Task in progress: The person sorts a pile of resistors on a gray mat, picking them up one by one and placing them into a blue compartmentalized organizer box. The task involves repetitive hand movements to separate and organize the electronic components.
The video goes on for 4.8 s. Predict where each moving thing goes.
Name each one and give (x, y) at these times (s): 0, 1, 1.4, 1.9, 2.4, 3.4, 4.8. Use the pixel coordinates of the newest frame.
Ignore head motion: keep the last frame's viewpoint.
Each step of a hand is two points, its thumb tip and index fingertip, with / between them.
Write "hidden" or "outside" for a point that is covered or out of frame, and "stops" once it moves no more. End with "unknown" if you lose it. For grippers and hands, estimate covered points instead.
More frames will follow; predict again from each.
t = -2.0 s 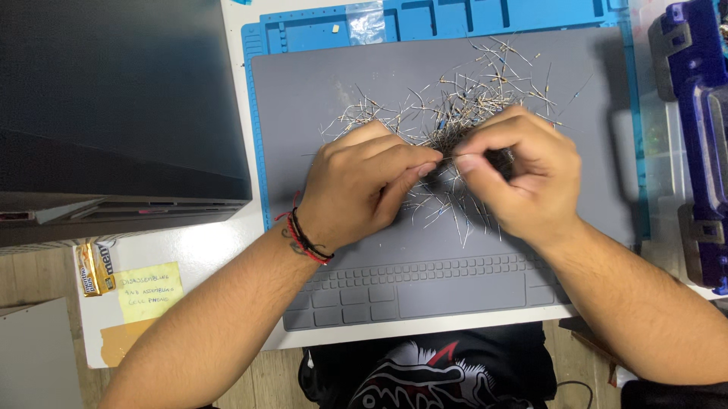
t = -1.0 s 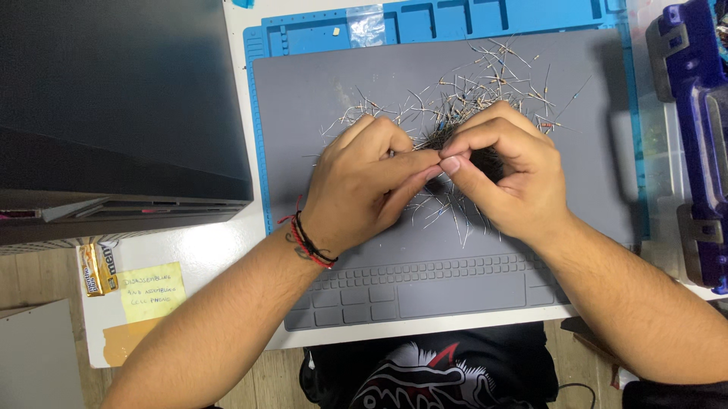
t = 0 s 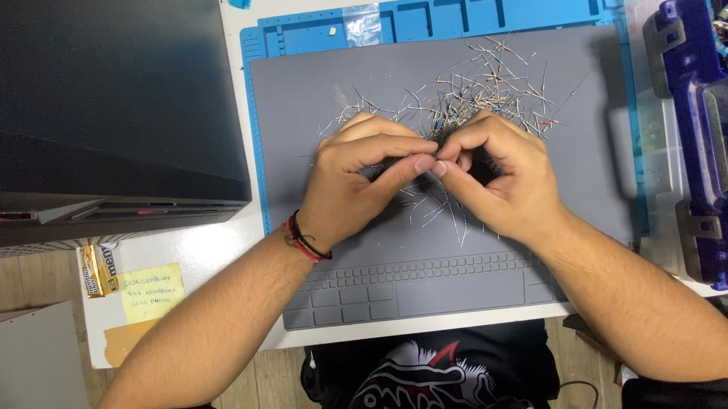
small resistor with wire leads: (436, 157) (425, 146) (442, 166) (470, 153) (442, 175) (439, 174) hidden
left hand: (427, 163)/(433, 155) (421, 158)/(420, 162) (436, 175)/(436, 175) (424, 173)/(422, 177) (433, 182)/(439, 187) (431, 178)/(433, 181) (356, 132)/(379, 173)
right hand: (434, 166)/(445, 164) (478, 138)/(486, 136) (449, 164)/(452, 168) (473, 145)/(476, 156) (446, 176)/(449, 177) (433, 181)/(453, 177) outside

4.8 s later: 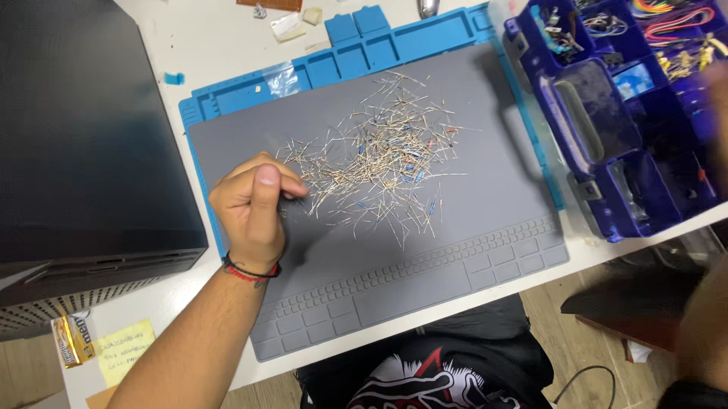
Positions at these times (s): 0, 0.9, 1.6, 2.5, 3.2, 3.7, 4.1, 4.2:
small resistor with wire leads: hidden (361, 158) (347, 170) (346, 184) (347, 185) (348, 182) stops
left hand: (270, 172)/(305, 201) (318, 183)/(324, 162) (342, 181)/(340, 177) (341, 185)/(340, 191) (343, 186)/(342, 191) (342, 187)/(343, 191) (337, 180)/(337, 183) (339, 183)/(340, 186)
right hand: (661, 94)/(689, 36) (363, 161)/(365, 161) (357, 169)/(363, 172) (360, 181)/(362, 181) (354, 190)/(361, 182) (368, 176)/(370, 183) (357, 184)/(360, 163) (356, 187)/(358, 171)

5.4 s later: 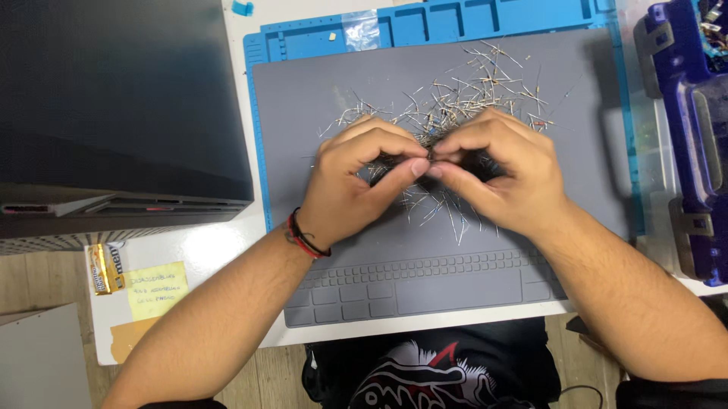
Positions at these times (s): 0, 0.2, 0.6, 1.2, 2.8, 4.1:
right hand: (429, 171)/(443, 158) (436, 166)/(443, 162) (439, 166)/(441, 166) (461, 148)/(449, 154) (437, 172)/(441, 158) outside

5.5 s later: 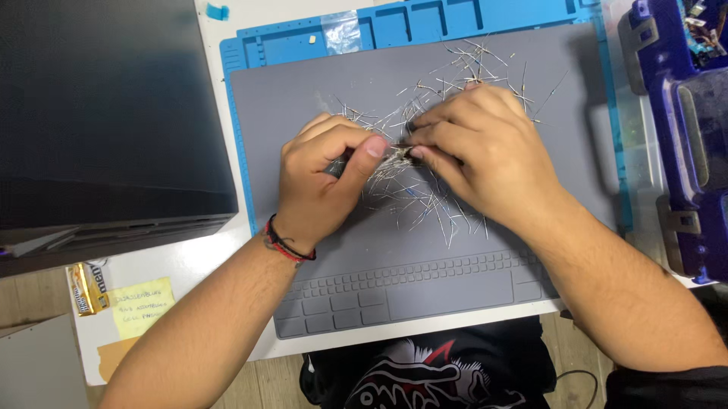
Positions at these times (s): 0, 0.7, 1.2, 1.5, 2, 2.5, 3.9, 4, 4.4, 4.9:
left hand: (381, 145)/(379, 162) (415, 175)/(409, 173) (405, 164)/(401, 162) (398, 161)/(392, 169) (394, 157)/(394, 163) (394, 162)/(398, 167) (402, 161)/(400, 161) (401, 160)/(398, 158) (397, 155)/(393, 149) (407, 165)/(408, 158)
right hand: (413, 155)/(413, 147) (418, 152)/(415, 147) (420, 151)/(422, 139) (415, 155)/(419, 145) (408, 162)/(415, 156) (414, 160)/(418, 161) (407, 165)/(414, 156) (413, 156)/(421, 152) (437, 141)/(437, 134) (415, 156)/(418, 148)

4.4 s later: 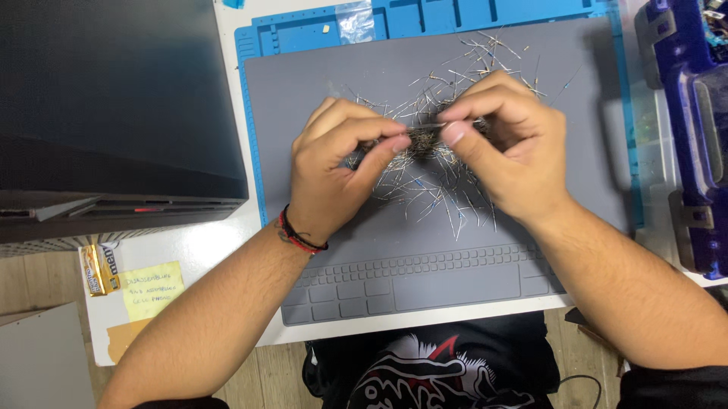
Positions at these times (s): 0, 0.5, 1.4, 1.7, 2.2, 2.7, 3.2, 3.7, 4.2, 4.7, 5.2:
small resistor with wire leads: (414, 128) (419, 143) (418, 147) (420, 145) (418, 144) (422, 148) (431, 151) (474, 121) (418, 142) (417, 147) (429, 145)
left hand: (407, 142)/(402, 135) (415, 153)/(417, 145) (414, 153)/(414, 153) (421, 157)/(414, 153) (414, 150)/(414, 153) (414, 156)/(414, 158) (417, 161)/(415, 166) (413, 150)/(413, 155) (408, 150)/(406, 154) (411, 154)/(405, 157) (415, 158)/(409, 162)
right hand: (446, 129)/(447, 123) (424, 144)/(427, 136) (418, 151)/(426, 146) (421, 149)/(427, 147) (420, 146)/(428, 147) (426, 150)/(428, 151) (438, 152)/(435, 151) (475, 126)/(478, 121) (421, 147)/(426, 143) (419, 149)/(424, 148) (437, 144)/(438, 144)

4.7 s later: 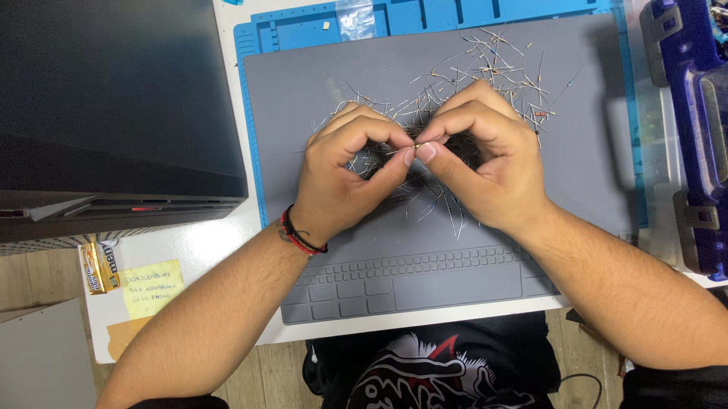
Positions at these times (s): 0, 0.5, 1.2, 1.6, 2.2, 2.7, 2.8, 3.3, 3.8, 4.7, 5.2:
small resistor with wire leads: (417, 145) (429, 144) (420, 140) (415, 145) (416, 143) (419, 152) (421, 152) (461, 123) (475, 130) (415, 148) (416, 143)
left hand: (411, 153)/(406, 156) (416, 157)/(410, 161) (407, 146)/(403, 153) (411, 152)/(404, 157) (411, 151)/(401, 156) (418, 160)/(408, 166) (418, 160)/(408, 166) (418, 156)/(408, 165) (406, 143)/(407, 136) (406, 153)/(402, 154) (412, 152)/(410, 149)
right hand: (419, 148)/(425, 147) (437, 143)/(439, 143) (425, 143)/(427, 141) (417, 150)/(419, 147) (421, 147)/(422, 145) (424, 151)/(430, 155) (426, 152)/(431, 156) (466, 125)/(469, 125) (486, 126)/(474, 144) (425, 152)/(434, 156) (426, 151)/(425, 148)

